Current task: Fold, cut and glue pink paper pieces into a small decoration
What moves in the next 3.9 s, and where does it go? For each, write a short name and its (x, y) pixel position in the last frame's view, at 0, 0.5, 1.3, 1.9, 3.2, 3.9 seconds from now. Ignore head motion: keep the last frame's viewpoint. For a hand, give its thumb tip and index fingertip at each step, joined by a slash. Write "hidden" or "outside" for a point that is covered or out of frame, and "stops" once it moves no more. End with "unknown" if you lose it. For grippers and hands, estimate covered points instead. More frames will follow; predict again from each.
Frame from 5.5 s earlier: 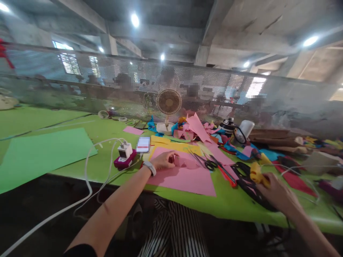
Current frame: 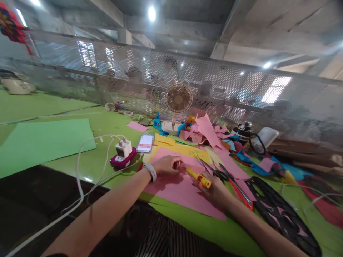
yellow hot glue gun: (198, 178) (199, 177) (198, 177) (198, 178) (273, 194) (267, 199)
right hand: (196, 186)/(201, 184) (196, 184)/(201, 184) (196, 185)/(202, 185) (196, 184)/(202, 185) (268, 200)/(272, 195) (274, 200)/(269, 192)

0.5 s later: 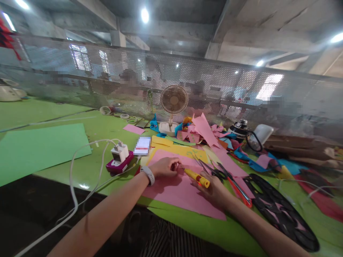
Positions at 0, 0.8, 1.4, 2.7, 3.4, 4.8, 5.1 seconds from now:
yellow hot glue gun: (197, 178) (197, 178) (197, 178) (273, 191) (267, 197) (274, 198) (274, 198)
left hand: (177, 174)/(181, 169) (177, 174)/(181, 169) (178, 173)/(181, 170) (178, 172)/(182, 167) (178, 172)/(184, 165) (174, 157)/(175, 157) (172, 157)/(174, 156)
right hand: (195, 185)/(200, 184) (195, 186)/(201, 185) (195, 185)/(201, 186) (266, 197)/(270, 191) (272, 197)/(267, 189) (218, 166)/(219, 167) (213, 167)/(214, 168)

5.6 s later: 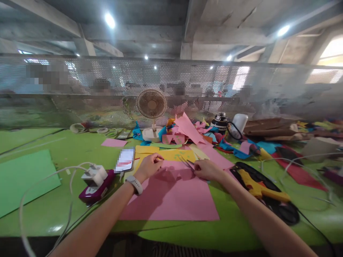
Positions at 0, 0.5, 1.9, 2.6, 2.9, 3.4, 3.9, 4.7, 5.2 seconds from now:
left hand: (163, 162)/(163, 161) (158, 161)/(159, 158) (168, 179)/(168, 168) (165, 180)/(167, 177) (164, 180)/(166, 176) stops
right hand: (197, 172)/(197, 172) (195, 160)/(199, 165) (200, 158)/(202, 162) (201, 167)/(199, 165) (201, 166)/(199, 164) (209, 145)/(209, 138) (196, 161)/(197, 163) (195, 170)/(195, 170) (194, 167)/(196, 169)

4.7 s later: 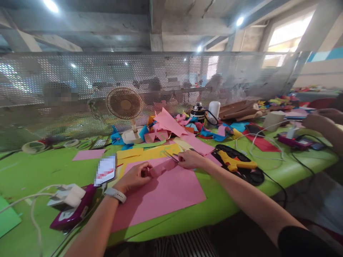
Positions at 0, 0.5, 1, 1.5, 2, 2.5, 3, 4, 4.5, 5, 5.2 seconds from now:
metal tweezers: (173, 158) (172, 156) (177, 146) (177, 142) (179, 147) (178, 150) (178, 155) (176, 158) (179, 163) stops
right hand: (181, 163)/(181, 163) (180, 161)/(182, 162) (182, 139)/(181, 141) (182, 139)/(182, 140) (182, 140)/(182, 141) (178, 145)/(179, 147) (178, 148)/(178, 151) (184, 160)/(175, 157) (198, 152)/(197, 152) (203, 160)/(203, 157) (202, 160)/(202, 155)

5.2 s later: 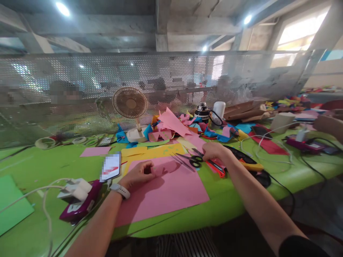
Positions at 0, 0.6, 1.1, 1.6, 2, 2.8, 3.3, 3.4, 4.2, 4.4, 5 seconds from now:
metal tweezers: (182, 162) (182, 162) (182, 162) (182, 162) (179, 160) (175, 150) (177, 155) (177, 155) (179, 159) stops
right hand: (205, 160)/(205, 155) (203, 158)/(204, 153) (201, 155)/(204, 153) (202, 154)/(204, 150) (184, 165)/(186, 164) (183, 146)/(182, 148) (182, 157)/(181, 158) (183, 157)/(182, 159) (189, 145)/(188, 148) (186, 150)/(187, 154) (180, 161)/(186, 163)

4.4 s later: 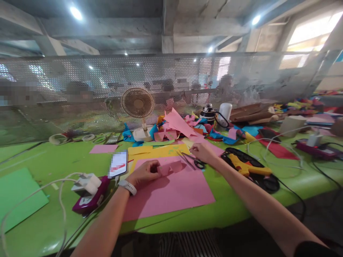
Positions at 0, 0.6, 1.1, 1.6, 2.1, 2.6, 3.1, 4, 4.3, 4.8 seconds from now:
metal tweezers: (186, 161) (186, 161) (186, 161) (186, 161) (186, 161) (186, 161) (186, 161) (182, 148) (173, 144) (175, 148)
right hand: (191, 150)/(192, 154) (186, 160)/(191, 163) (185, 160)/(191, 163) (186, 152)/(191, 156) (188, 157)/(191, 158) (204, 146)/(204, 148) (195, 154)/(195, 156) (188, 145)/(188, 146) (176, 137)/(178, 141) (170, 148)/(173, 153)

